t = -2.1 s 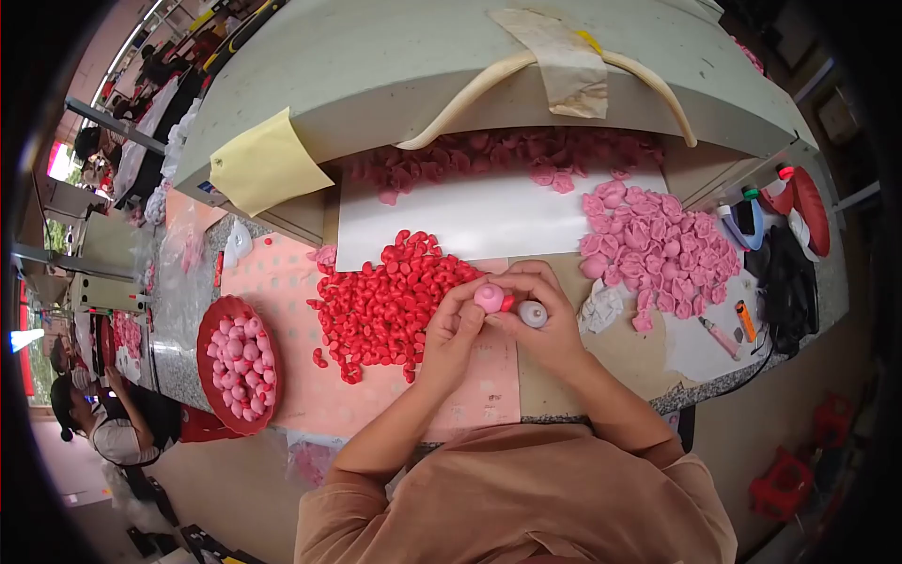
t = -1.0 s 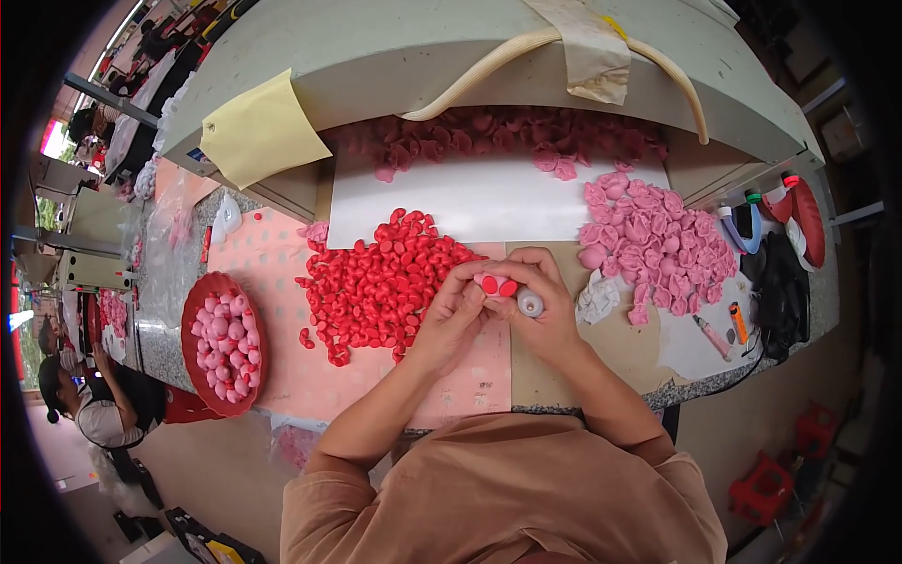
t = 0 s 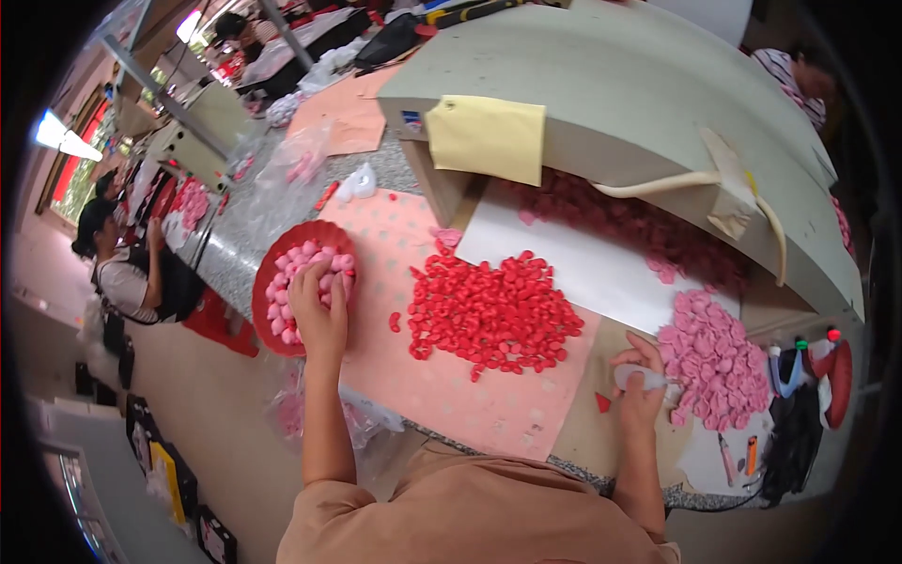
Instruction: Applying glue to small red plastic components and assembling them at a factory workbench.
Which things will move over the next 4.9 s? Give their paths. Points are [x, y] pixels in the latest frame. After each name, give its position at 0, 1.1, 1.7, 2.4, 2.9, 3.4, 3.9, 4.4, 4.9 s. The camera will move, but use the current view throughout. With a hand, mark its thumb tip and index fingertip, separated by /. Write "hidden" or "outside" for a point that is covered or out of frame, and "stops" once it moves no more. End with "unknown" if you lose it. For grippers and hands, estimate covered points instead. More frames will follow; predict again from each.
small translucent glue bottle: [638, 378] [616, 370] [627, 354] [588, 363] [614, 369] [630, 356] [624, 361] [614, 362] [614, 361]
pink plastic half shell: hidden hidden [578, 337] [530, 288] [569, 340] [566, 341] [566, 327] [578, 333] [579, 334]
red plastic feet piece: hidden hidden hidden [568, 349] [584, 343] [601, 336] [591, 344] [584, 342] [583, 345]
left hand: [336, 277]/[329, 262] [576, 166]/[574, 143] [572, 351]/[588, 320] [533, 297]/[538, 278] [587, 339]/[586, 341] [588, 342]/[593, 343] [562, 327]/[570, 319] [574, 338]/[584, 316] [573, 334]/[588, 321]
right hand: [634, 366]/[631, 337] [592, 367]/[607, 338] [601, 339]/[601, 323] [574, 359]/[577, 343] [603, 345]/[596, 326] [597, 348]/[600, 323] [592, 350]/[589, 331] [585, 350]/[584, 330] [583, 352]/[578, 339]

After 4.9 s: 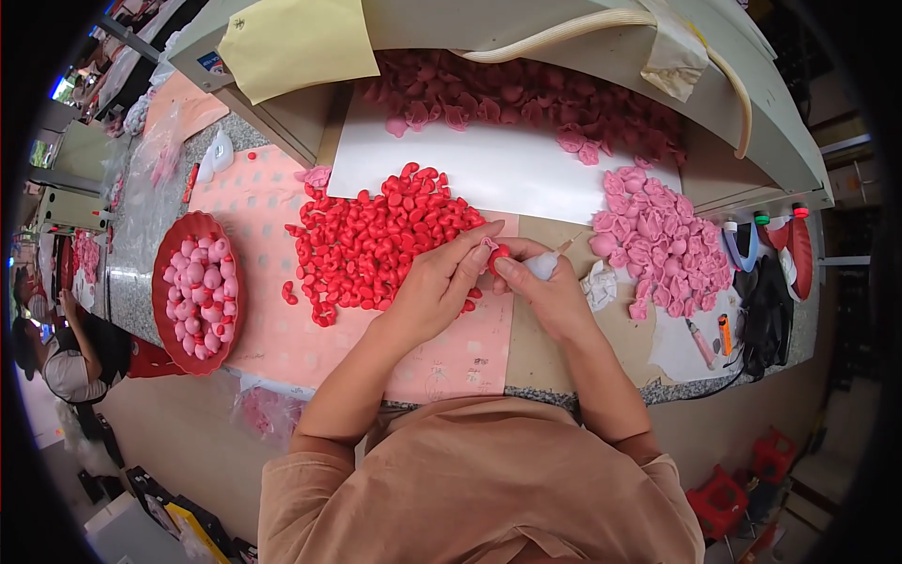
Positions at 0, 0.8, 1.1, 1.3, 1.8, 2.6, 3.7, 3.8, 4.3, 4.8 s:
small translucent glue bottle: [541, 266] [536, 274] [533, 275] [551, 274] [553, 267] [542, 268] [529, 265] [532, 265] [528, 283] [539, 271]
pink plastic half shell: [489, 247] [498, 258] hidden hidden hidden hidden [493, 249] [493, 249] [493, 242] [452, 223]
red plastic feet piece: [499, 257] [504, 263] [498, 260] [529, 256] [524, 250] hidden [500, 256] [507, 253] [506, 254] [453, 208]
left hand: [481, 248]/[497, 228] [487, 256]/[509, 239] [478, 259]/[499, 242] [504, 261]/[529, 256] [501, 260]/[523, 246] [495, 251]/[520, 248] [489, 259]/[508, 235] [485, 261]/[498, 229] [485, 267]/[490, 228] [423, 220]/[446, 222]
right hand: [501, 264]/[491, 250] [503, 266]/[491, 257] [493, 266]/[483, 255] [521, 259]/[513, 255] [520, 253]/[514, 248] [518, 250]/[512, 246] [506, 261]/[498, 256] [506, 258]/[495, 255] [522, 250]/[491, 263] [536, 238]/[499, 249]

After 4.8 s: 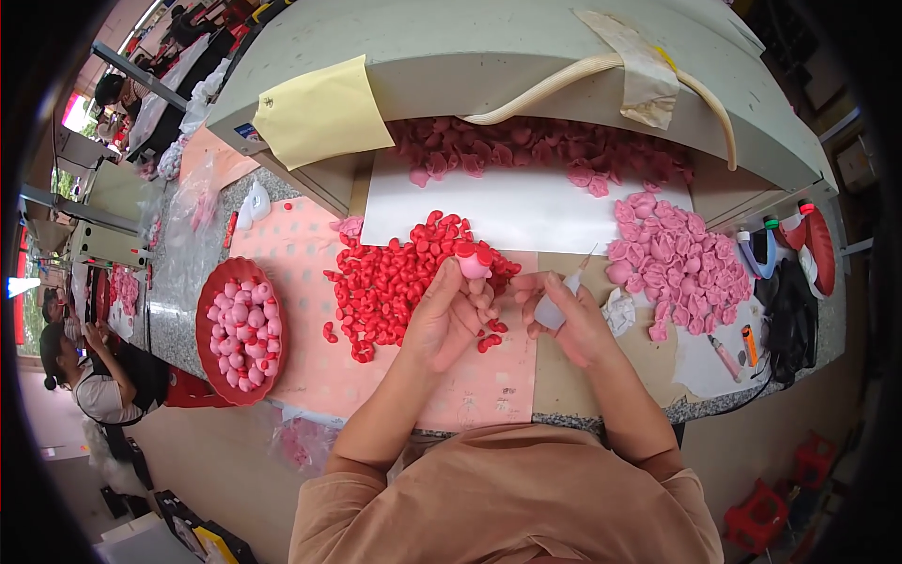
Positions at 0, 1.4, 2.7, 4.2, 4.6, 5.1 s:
small translucent glue bottle: [557, 303] [565, 312] [620, 275] [585, 296] stops
pink plastic half shell: [474, 265] hidden [531, 276] [519, 294] stops
red plastic feet piece: [474, 251] [535, 287] [519, 274] [504, 292] stops
left hand: [447, 264]/[468, 265] [515, 280]/[533, 265] [502, 273]/[530, 257] [494, 280]/[522, 275] stops
right hand: [551, 273]/[519, 285] [537, 299]/[534, 276] [641, 275]/[620, 249] [572, 294]/[587, 285] [568, 297]/[584, 285] [565, 300]/[582, 288]

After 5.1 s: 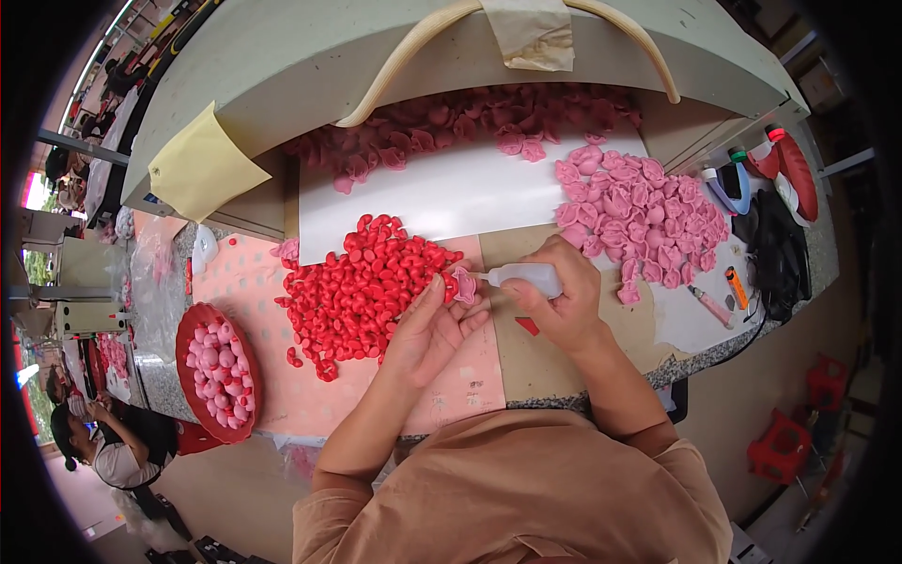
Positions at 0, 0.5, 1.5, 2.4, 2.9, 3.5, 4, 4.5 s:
pink plastic half shell: [465, 285] [464, 285] [464, 282] [464, 274] [461, 269] [452, 265] stops
left hand: [435, 275]/[466, 262] [433, 274]/[468, 263] [433, 274]/[466, 264] [436, 280]/[455, 254] [436, 282]/[452, 252] [432, 283]/[442, 248] stops

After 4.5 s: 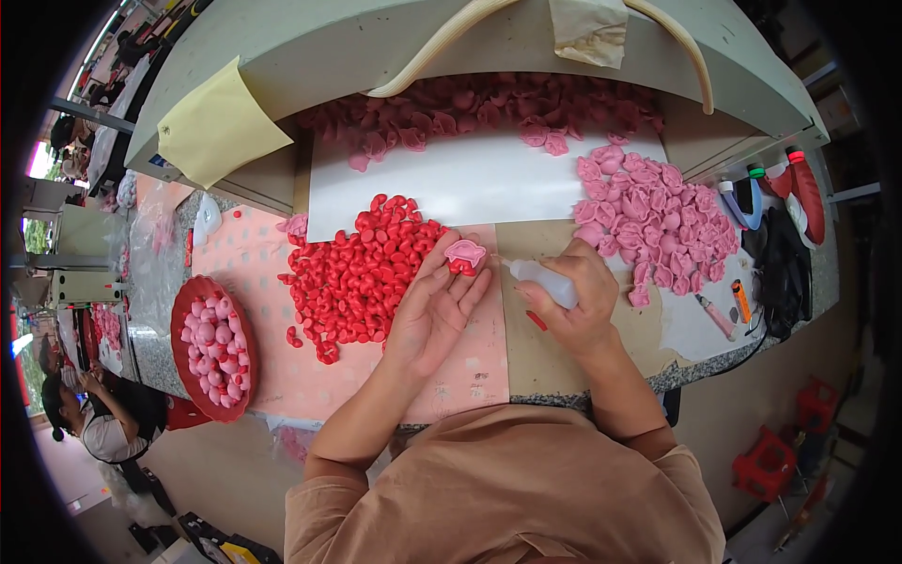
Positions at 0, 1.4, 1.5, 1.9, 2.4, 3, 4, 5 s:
small translucent glue bottle: [545, 282] [533, 289] [532, 290] [537, 287] [540, 286] [601, 246] [580, 272] [555, 278]
right hand: [518, 287]/[545, 264] [503, 298]/[535, 273] [503, 299]/[533, 275] [516, 289]/[537, 270] [521, 289]/[540, 272] [598, 248]/[601, 241] [558, 272]/[558, 261] [539, 286]/[529, 256]

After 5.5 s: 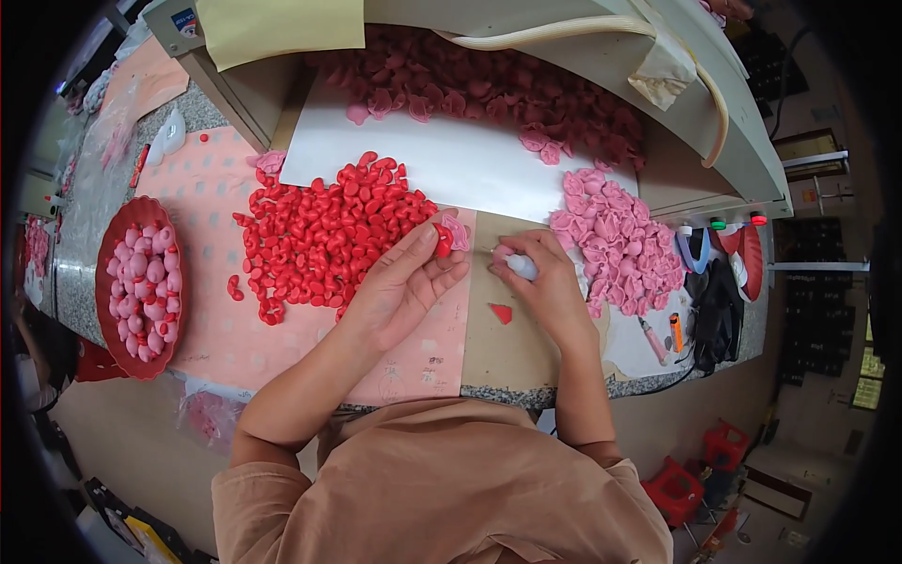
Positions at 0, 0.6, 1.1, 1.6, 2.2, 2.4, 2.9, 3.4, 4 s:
small translucent glue bottle: [521, 265] [541, 260] [528, 287] [521, 293] [527, 275] [527, 276] [524, 277] [528, 284] [521, 277]
pink plastic half shell: [454, 233] [457, 243] [471, 261] [472, 267] [492, 264] [492, 267] stops
red plastic feet piece: [441, 240] [444, 248] [461, 266] [463, 270] [480, 263] stops
pink plastic half shell: [503, 252] [515, 244] [486, 267] [481, 271] [500, 263] [500, 266] stops
left hand: [424, 232]/[447, 215] [432, 239]/[454, 223] [452, 257]/[470, 240] [456, 261]/[475, 247] [468, 281]/[476, 257] [474, 291]/[481, 261] [469, 290]/[478, 258] [472, 289]/[473, 259] [474, 290]/[470, 259]
right hand: [506, 267]/[508, 242] [516, 258]/[522, 234] [486, 287]/[489, 251] [483, 289]/[486, 256] [493, 278]/[486, 248] [494, 279]/[483, 256] [490, 275]/[483, 251] [493, 283]/[486, 249] [489, 277]/[484, 250]

